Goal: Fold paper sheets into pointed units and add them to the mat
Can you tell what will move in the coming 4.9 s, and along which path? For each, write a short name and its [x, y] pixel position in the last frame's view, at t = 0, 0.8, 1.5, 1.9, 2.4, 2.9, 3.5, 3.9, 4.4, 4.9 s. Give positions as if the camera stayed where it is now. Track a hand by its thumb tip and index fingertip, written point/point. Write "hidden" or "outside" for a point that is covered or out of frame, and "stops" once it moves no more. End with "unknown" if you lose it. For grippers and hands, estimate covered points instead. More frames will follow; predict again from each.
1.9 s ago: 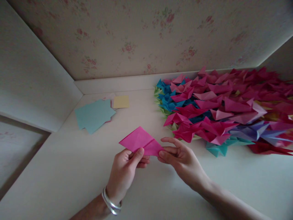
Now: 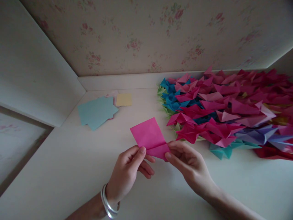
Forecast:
pink folded paper sheet: [150, 138] [155, 157] [154, 160] [156, 143] [156, 143] [155, 148] [156, 148] [156, 149] [154, 149] [153, 151]
left hand: [147, 147]/[153, 159] [148, 156]/[153, 145] [146, 147]/[146, 142] [149, 155]/[151, 146] [150, 156]/[153, 153] [152, 160]/[153, 157] [152, 164]/[156, 159] [153, 164]/[158, 165] [149, 159]/[145, 146] [153, 159]/[155, 164]
right hand: [166, 154]/[167, 150] [168, 148]/[165, 143] [167, 171]/[159, 168] [170, 156]/[165, 157] [168, 154]/[163, 155] [168, 153]/[166, 162] [169, 148]/[165, 158] [169, 149]/[173, 164] [167, 151]/[168, 150] [161, 154]/[156, 154]

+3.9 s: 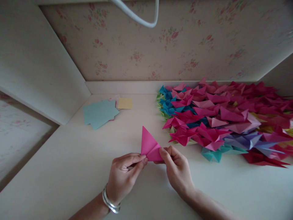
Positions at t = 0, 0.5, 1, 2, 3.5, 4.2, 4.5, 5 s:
pink folded paper sheet: [149, 147] [147, 147] [147, 149] [148, 152] [149, 153] [137, 142] [142, 149] [144, 146]
left hand: [146, 159]/[151, 161] [143, 155]/[140, 145] [146, 156]/[148, 161] [146, 158]/[147, 168] [145, 158]/[144, 169] [133, 144]/[134, 151] [136, 147]/[136, 160] [137, 147]/[138, 154]
right hand: [161, 148]/[164, 162] [159, 148]/[160, 148] [154, 152]/[149, 152] [153, 150]/[151, 158] [143, 164]/[145, 161] [151, 155]/[153, 153] [158, 149]/[156, 154] [148, 161]/[148, 177]

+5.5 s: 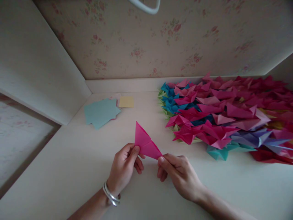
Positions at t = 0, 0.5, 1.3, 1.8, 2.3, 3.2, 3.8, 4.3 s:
pink folded paper sheet: [146, 143] [159, 165] [159, 167] [160, 168] [159, 163] stops
left hand: [140, 145]/[142, 154] [151, 159]/[149, 170] [151, 160]/[150, 170] [153, 161]/[150, 173] [149, 154]/[149, 168] [148, 152]/[149, 166] stops
right hand: [158, 158]/[158, 178] [164, 156]/[161, 170] [163, 163]/[158, 177] [164, 161]/[160, 175] [164, 161]/[158, 175] [164, 171]/[154, 160] [164, 170]/[154, 162] [166, 162]/[156, 164]

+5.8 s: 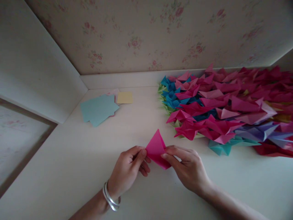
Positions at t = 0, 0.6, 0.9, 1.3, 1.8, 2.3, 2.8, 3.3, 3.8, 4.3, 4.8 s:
pink folded paper sheet: [157, 150] [157, 159] [158, 160] [157, 159] [157, 161] [157, 161] [155, 169] [156, 172] [158, 168] [160, 162] [167, 166]
left hand: [149, 150]/[151, 157] [150, 149]/[150, 160] [150, 150]/[150, 161] [150, 150]/[150, 162] [149, 150]/[151, 162] [149, 149]/[150, 162] [152, 154]/[156, 153] [156, 158]/[158, 155] [154, 153]/[157, 153] [152, 153]/[155, 152] [156, 156]/[158, 153]
right hand: [161, 153]/[160, 159] [163, 161]/[169, 177] [164, 157]/[174, 175] [165, 155]/[172, 173] [162, 164]/[158, 169] [162, 165]/[156, 166] [159, 174]/[153, 162] [157, 166]/[153, 165] [164, 159]/[162, 165] [169, 161]/[163, 141] [166, 159]/[161, 142]

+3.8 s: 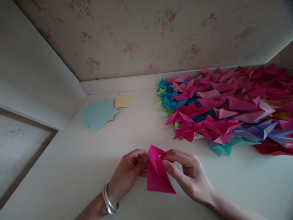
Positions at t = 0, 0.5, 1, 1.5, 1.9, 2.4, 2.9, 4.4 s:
pink folded paper sheet: [157, 172] [159, 166] [166, 170] [159, 164] [156, 165] [157, 163] [153, 166] [156, 176]
left hand: [153, 157]/[156, 156] [151, 156]/[154, 155] [155, 160]/[157, 157] [152, 156]/[152, 154] [145, 155]/[150, 154] [151, 155]/[154, 149] [148, 152]/[152, 154] [150, 158]/[153, 172]
right hand: [163, 162]/[161, 169] [169, 164]/[162, 145] [165, 162]/[160, 146] [163, 162]/[159, 144] [172, 146]/[161, 139] [161, 150]/[156, 147] [159, 152]/[155, 151] [156, 154]/[156, 165]

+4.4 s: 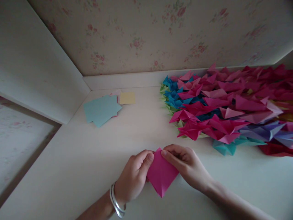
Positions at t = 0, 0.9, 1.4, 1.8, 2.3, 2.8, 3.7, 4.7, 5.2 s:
pink folded paper sheet: [162, 172] [163, 159] [158, 149] [158, 150] [160, 154] [155, 156] [153, 160] [160, 159] [160, 162]
left hand: [156, 154]/[158, 168] [153, 159]/[154, 150] [147, 148]/[148, 146] [147, 149]/[147, 149] [158, 168]/[160, 155] [154, 163]/[163, 159] [156, 155]/[159, 163] [154, 156]/[156, 142] [156, 157]/[156, 144]
right hand: [161, 150]/[161, 161] [166, 145]/[159, 139] [171, 157]/[160, 144] [166, 156]/[161, 159] [170, 161]/[163, 162] [164, 168]/[159, 164] [161, 155]/[155, 159] [163, 151]/[163, 153] [161, 154]/[163, 154]

